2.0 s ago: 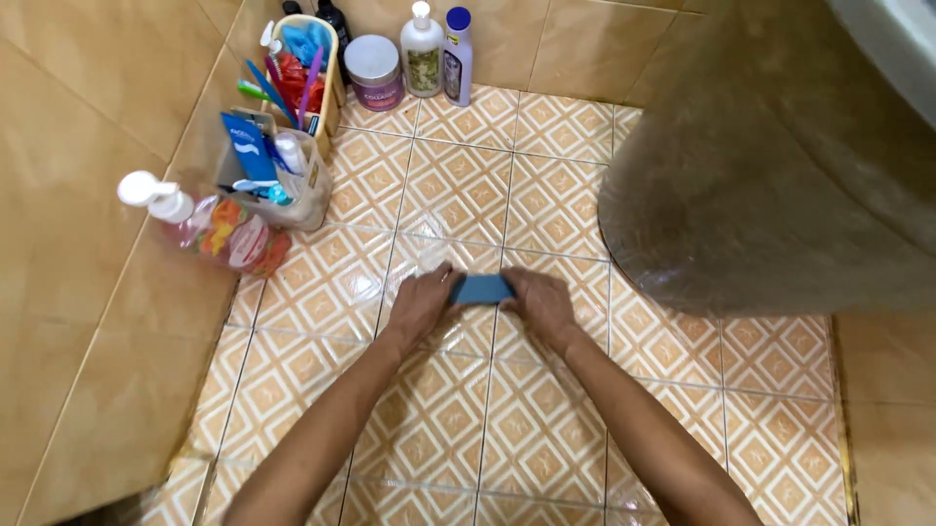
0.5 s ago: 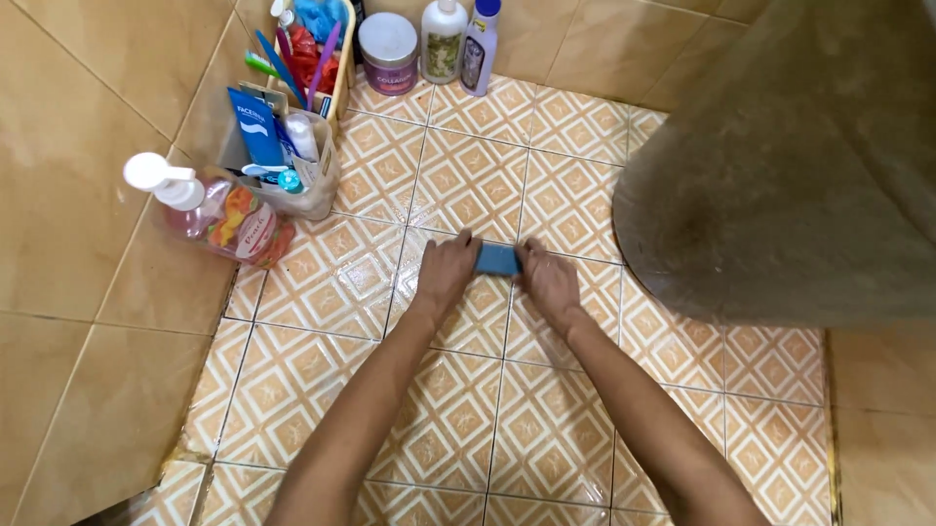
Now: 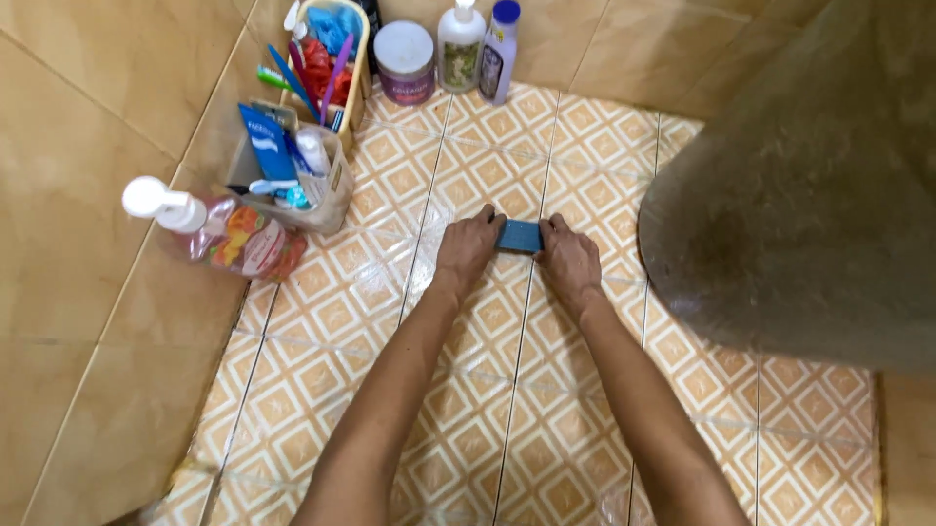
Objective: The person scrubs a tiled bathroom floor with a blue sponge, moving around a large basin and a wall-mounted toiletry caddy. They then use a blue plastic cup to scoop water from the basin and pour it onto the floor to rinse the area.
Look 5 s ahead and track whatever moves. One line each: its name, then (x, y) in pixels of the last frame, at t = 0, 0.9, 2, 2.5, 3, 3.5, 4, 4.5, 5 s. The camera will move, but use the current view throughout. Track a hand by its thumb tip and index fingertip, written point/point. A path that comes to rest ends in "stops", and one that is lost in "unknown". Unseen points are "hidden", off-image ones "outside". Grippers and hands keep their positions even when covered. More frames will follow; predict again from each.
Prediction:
blue scrubbing sponge: (519, 235) (501, 322) (491, 373) (506, 305) (527, 194) (537, 327) (560, 353) (573, 254) (674, 375)
left hand: (482, 237)/(496, 227) (467, 326)/(478, 308) (466, 393)/(475, 361) (475, 317)/(481, 288) (494, 205)/(503, 181) (510, 348)/(519, 316) (532, 373)/(541, 345) (551, 268)/(561, 243) (650, 383)/(664, 359)
right hand: (538, 256)/(543, 229) (512, 352)/(515, 317) (507, 402)/(508, 364) (516, 330)/(520, 295) (538, 210)/(545, 180) (552, 345)/(553, 309) (579, 377)/(581, 341) (598, 293)/(602, 246) (700, 437)/(704, 379)

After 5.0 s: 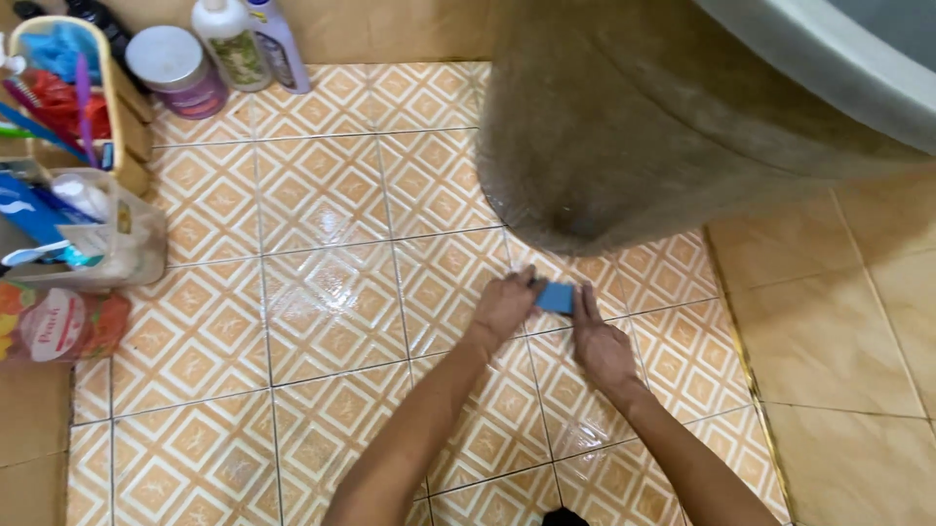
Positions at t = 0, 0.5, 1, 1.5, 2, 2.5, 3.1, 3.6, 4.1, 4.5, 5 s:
blue scrubbing sponge: (554, 297) (599, 351) (484, 288) (701, 339) (601, 325) (475, 347) (669, 298) (644, 315) (470, 372) (597, 326) (683, 305)
left hand: (538, 311)/(543, 286) (562, 353)/(579, 331) (443, 300)/(463, 287) (654, 362)/(681, 346) (559, 346)/(578, 326) (445, 373)/(448, 340) (648, 311)/(649, 289) (628, 333)/(627, 304) (457, 401)/(452, 364) (583, 348)/(582, 318) (680, 321)/(679, 299)
right hand: (588, 341)/(578, 291) (603, 379)/(612, 347) (498, 312)/(500, 280) (712, 362)/(718, 333) (621, 342)/(617, 314) (500, 371)/(494, 341) (681, 314)/(683, 303) (668, 323)/(671, 324) (495, 383)/(492, 360) (615, 340)/(611, 314) (708, 323)/(702, 325)

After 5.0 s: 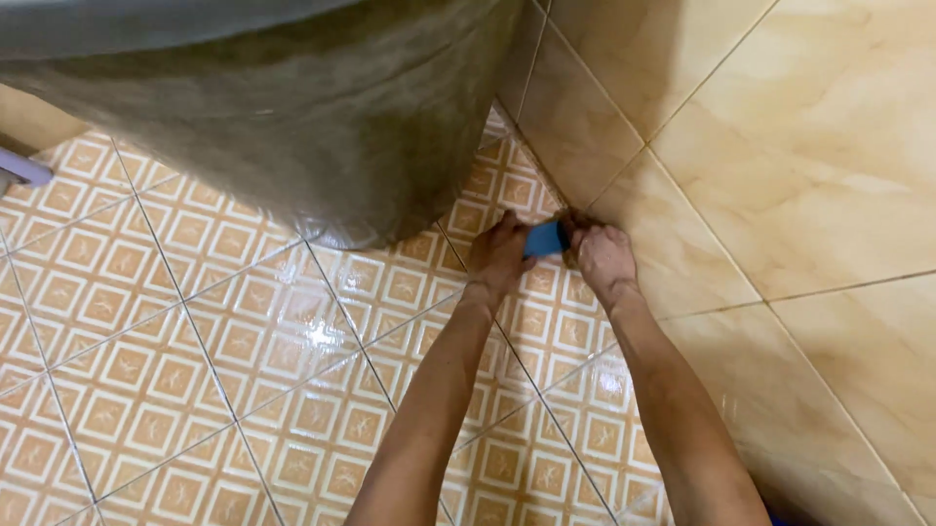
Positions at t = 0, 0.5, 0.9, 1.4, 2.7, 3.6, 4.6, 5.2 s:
blue scrubbing sponge: (544, 238) (409, 312) (289, 375) (405, 358) (429, 431) (417, 383) (445, 274) (535, 439)
left hand: (533, 259)/(528, 235) (397, 343)/(386, 311) (276, 406)/(259, 375) (392, 388)/(379, 354) (420, 474)/(402, 439) (408, 428)/(390, 394) (427, 296)/(416, 268) (519, 471)/(515, 423)
right hand: (583, 245)/(583, 249) (444, 317)/(434, 295) (325, 381)/(313, 355) (430, 372)/(418, 341) (463, 434)/(443, 411) (446, 394)/(434, 367) (464, 285)/(462, 257) (556, 456)/(552, 418)

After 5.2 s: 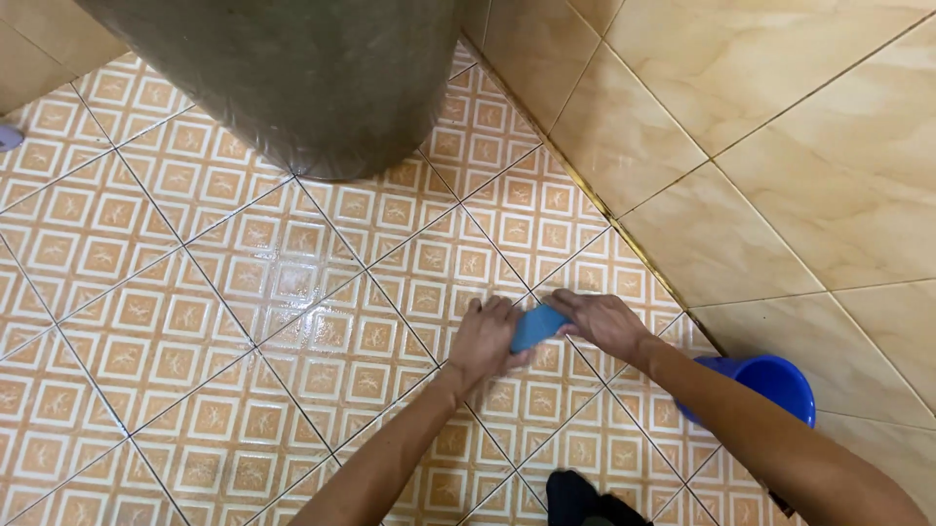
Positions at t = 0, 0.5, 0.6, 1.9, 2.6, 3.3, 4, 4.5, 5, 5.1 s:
blue scrubbing sponge: (537, 326) (464, 230) (441, 202) (492, 271) (484, 371) (616, 250) (530, 310) (515, 291) (496, 293) (496, 293)
left hand: (525, 357)/(517, 319) (452, 258)/(438, 230) (430, 224)/(417, 197) (472, 294)/(473, 259) (455, 387)/(465, 358) (587, 241)/(603, 227) (505, 310)/(516, 287) (510, 312)/(512, 276) (730, 369)/(727, 356) (745, 379)/(746, 359)
right hand: (557, 332)/(550, 304) (483, 238)/(476, 210) (461, 209)/(456, 186) (514, 286)/(511, 257) (507, 396)/(507, 360) (618, 273)/(639, 258) (544, 336)/(554, 313) (544, 295)/(553, 270) (786, 420)/(811, 438) (775, 432)/(786, 452)

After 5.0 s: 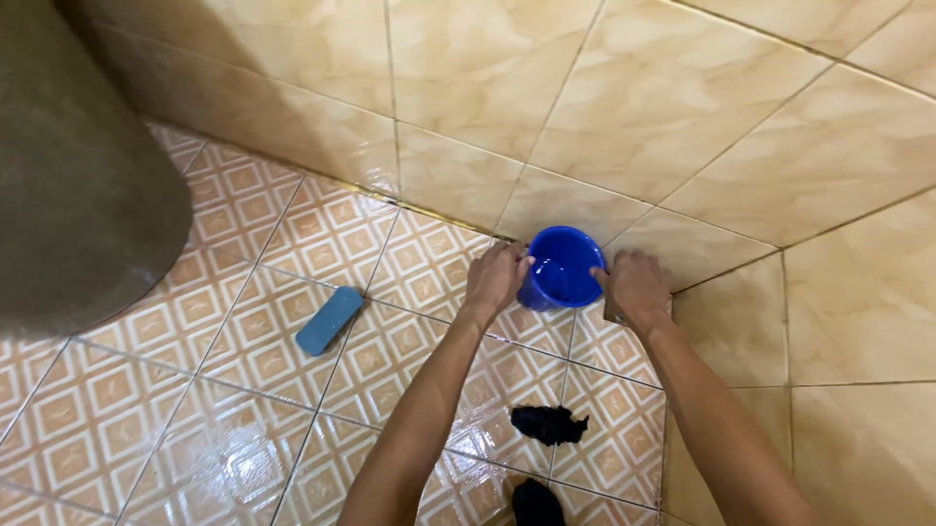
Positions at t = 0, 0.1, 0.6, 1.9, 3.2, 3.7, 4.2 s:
blue plastic cup with handle: (562, 269) (566, 267) (375, 171) hidden hidden outside outside
left hand: (528, 259)/(525, 252) (542, 260)/(537, 245) (302, 159)/(305, 154) unknown
right hand: (592, 270)/(616, 271) (594, 283)/(615, 292) (412, 150)/(443, 153) unknown

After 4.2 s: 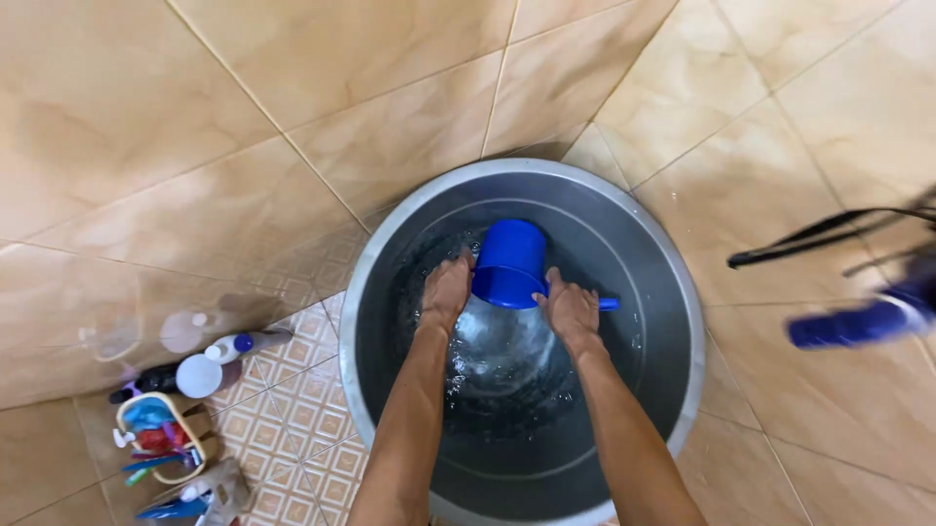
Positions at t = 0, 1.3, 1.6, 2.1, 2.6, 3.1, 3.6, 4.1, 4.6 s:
blue plastic cup with handle: (510, 264) (402, 380) (302, 353) (273, 492) outside outside outside (419, 417) (513, 293)
left hand: (468, 271)/(475, 268) (328, 345)/(337, 329) (231, 285)/(248, 284) (180, 457)/(196, 432) outside outside (188, 525)/outside (335, 375)/(345, 353) (469, 309)/(471, 286)
right hand: (537, 296)/(547, 279) (451, 364)/(471, 389) (301, 319)/(361, 324) (250, 453)/(312, 430) (214, 523)/(273, 496) outside (366, 493)/(387, 522) (479, 375)/(494, 386) (546, 317)/(555, 300)

